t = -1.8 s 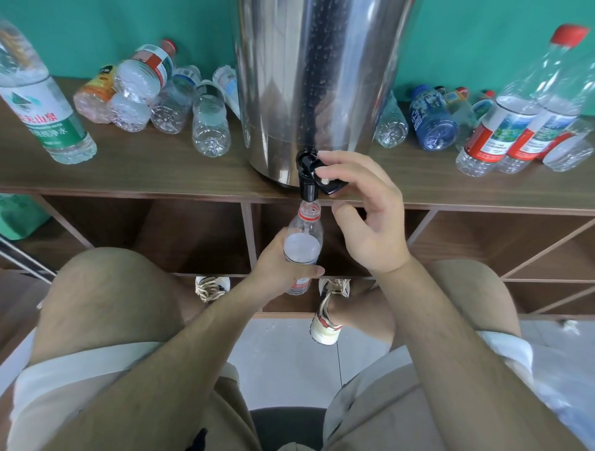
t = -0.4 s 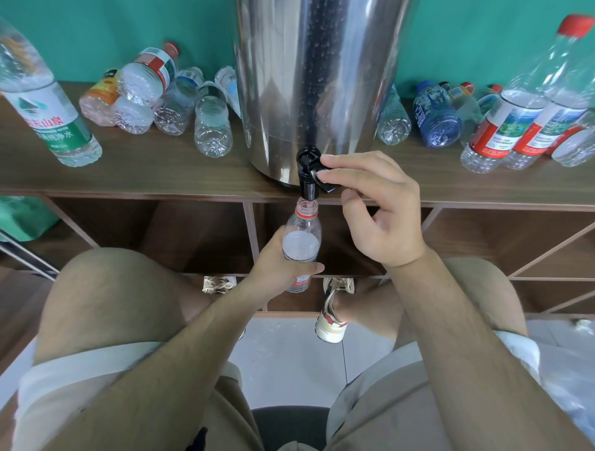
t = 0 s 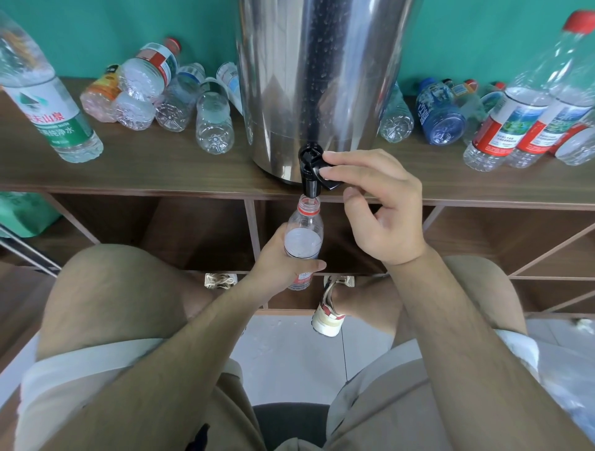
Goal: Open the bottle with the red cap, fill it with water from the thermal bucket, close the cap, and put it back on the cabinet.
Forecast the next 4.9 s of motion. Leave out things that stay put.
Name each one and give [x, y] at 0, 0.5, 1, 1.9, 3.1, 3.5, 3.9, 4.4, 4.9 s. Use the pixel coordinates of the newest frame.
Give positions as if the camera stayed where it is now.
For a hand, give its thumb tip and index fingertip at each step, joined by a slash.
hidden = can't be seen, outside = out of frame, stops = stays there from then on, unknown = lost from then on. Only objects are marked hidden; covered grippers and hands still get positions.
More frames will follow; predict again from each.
right hand: [357, 189]/[331, 170] [358, 186]/[331, 170] [356, 190]/[330, 171] [351, 192]/[328, 170] [355, 186]/[331, 168] [353, 187]/[330, 172] [350, 182]/[330, 171] stops

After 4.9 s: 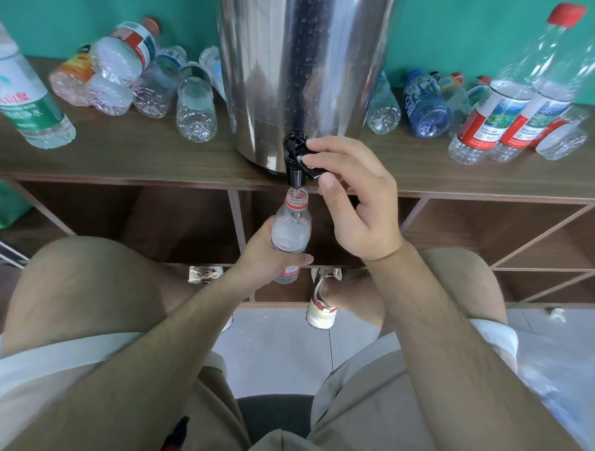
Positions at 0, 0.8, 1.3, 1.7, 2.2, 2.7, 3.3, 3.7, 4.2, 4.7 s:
red bottle cap: hidden hidden hidden hidden hidden hidden [359, 167] [359, 167] [330, 203] [325, 210]
black tap lever: [311, 165] [310, 164] [311, 165] [309, 165] [309, 163] [295, 122] stops
left hand: [313, 256]/[294, 216] [312, 255]/[293, 215] [312, 256]/[292, 217] [314, 256]/[294, 215] [313, 256]/[293, 215] [311, 256]/[292, 216] [311, 254]/[292, 218] [313, 258]/[294, 220] [313, 260]/[295, 222] [303, 269]/[295, 235]
right hand: [330, 172]/[312, 159] [324, 174]/[310, 158] [324, 174]/[311, 159] [331, 166]/[310, 154] [339, 166]/[312, 153] [308, 120]/[300, 100] [352, 174]/[371, 158] [345, 175]/[366, 161] [328, 218]/[325, 195] [326, 221]/[318, 200]

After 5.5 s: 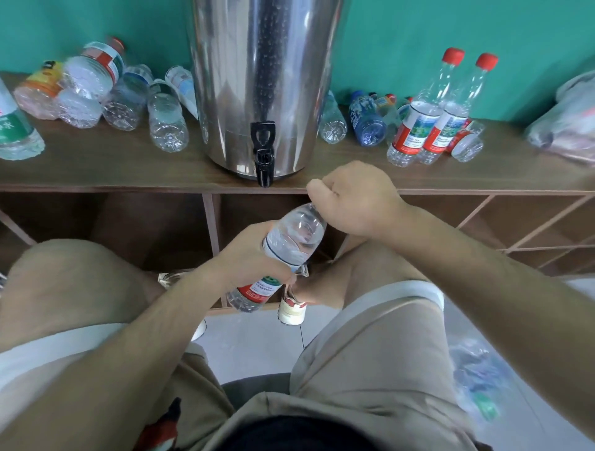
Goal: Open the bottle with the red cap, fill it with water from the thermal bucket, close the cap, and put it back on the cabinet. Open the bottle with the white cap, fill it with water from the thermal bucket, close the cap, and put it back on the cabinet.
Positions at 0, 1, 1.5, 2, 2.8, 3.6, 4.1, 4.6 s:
clear bottle with red and white label: [282, 253] [70, 98] [40, 96] [33, 96] stops
clear bottle with dark label: [166, 118] [166, 118] [166, 118] [164, 133] [170, 132] [246, 263] [252, 247] [236, 248]
white bottle cap: hidden hidden hidden hidden [134, 83] [286, 232] [284, 223] [283, 215]
left hand: [292, 280]/[299, 247] [111, 120]/[8, 91] [110, 140]/[52, 106] [128, 149]/[103, 116] [143, 139]/[147, 131] [255, 292]/[244, 252] [270, 265]/[265, 229] [255, 265]/[257, 236]
right hand: [311, 177]/[340, 206] outside/[29, 4] outside [106, 94]/[121, 75] [154, 170]/[152, 133] [269, 221]/[294, 244] [282, 204]/[303, 234] [282, 217]/[278, 213]

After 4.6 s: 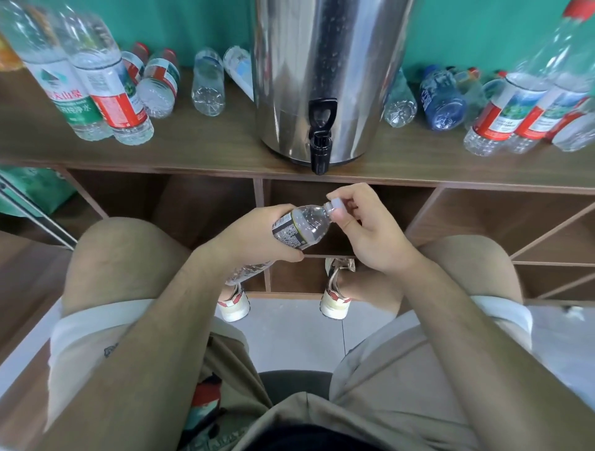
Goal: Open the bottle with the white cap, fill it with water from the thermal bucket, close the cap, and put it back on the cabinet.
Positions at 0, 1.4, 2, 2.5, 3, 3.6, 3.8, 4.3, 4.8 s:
clear bottle with dark label: [284, 237] [302, 225] [307, 220] stops
black tap lever: [323, 114] [323, 115] [317, 136] [327, 150] [337, 151] stops
left hand: [302, 258]/[306, 227] [327, 236]/[310, 198] [333, 232]/[315, 194] [334, 232]/[314, 192] [333, 234]/[314, 195] [331, 237]/[313, 200] stops
right hand: [334, 209]/[330, 205] [312, 130]/[296, 104] [334, 126]/[318, 127] [315, 156]/[326, 139] [353, 173]/[338, 140] [346, 182]/[335, 149] [346, 181]/[335, 149] [348, 175]/[336, 148] [347, 170]/[336, 148]

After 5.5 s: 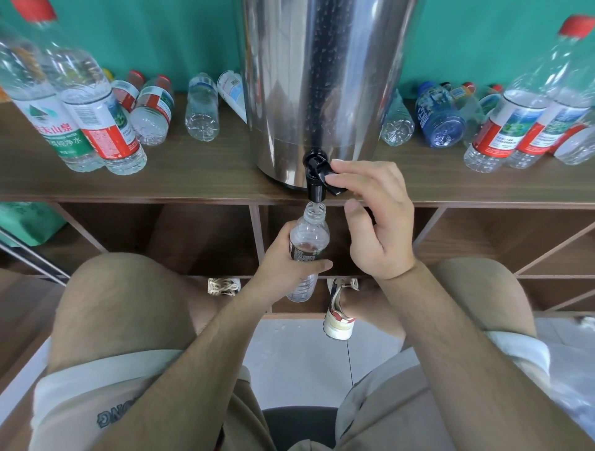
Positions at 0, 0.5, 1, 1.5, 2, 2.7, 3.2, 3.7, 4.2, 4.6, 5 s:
right hand: [355, 194]/[334, 177] [353, 193]/[333, 179] [353, 191]/[333, 176] [354, 193]/[333, 175] [355, 193]/[334, 175] [354, 193]/[333, 176] [356, 198]/[334, 176] [353, 202]/[333, 177] [351, 203]/[332, 176] [342, 194]/[334, 178] [339, 187]/[333, 177]

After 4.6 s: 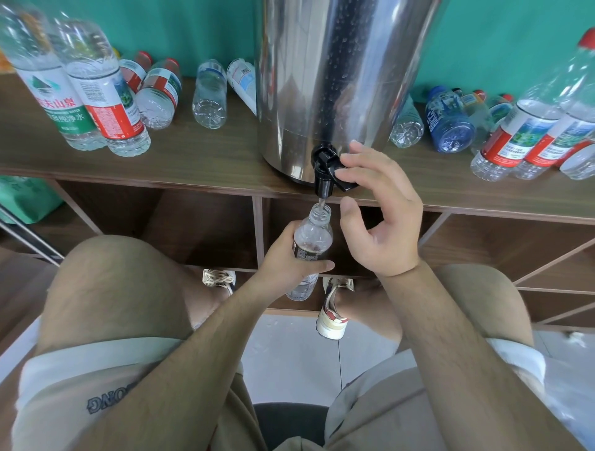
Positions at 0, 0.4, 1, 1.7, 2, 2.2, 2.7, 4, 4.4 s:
right hand: [351, 190]/[343, 173] [349, 183]/[342, 173] [363, 182]/[342, 171] [361, 182]/[344, 172] [361, 182]/[344, 172] [361, 182]/[343, 172] [361, 182]/[344, 171] [352, 186]/[339, 170] [353, 185]/[340, 171]

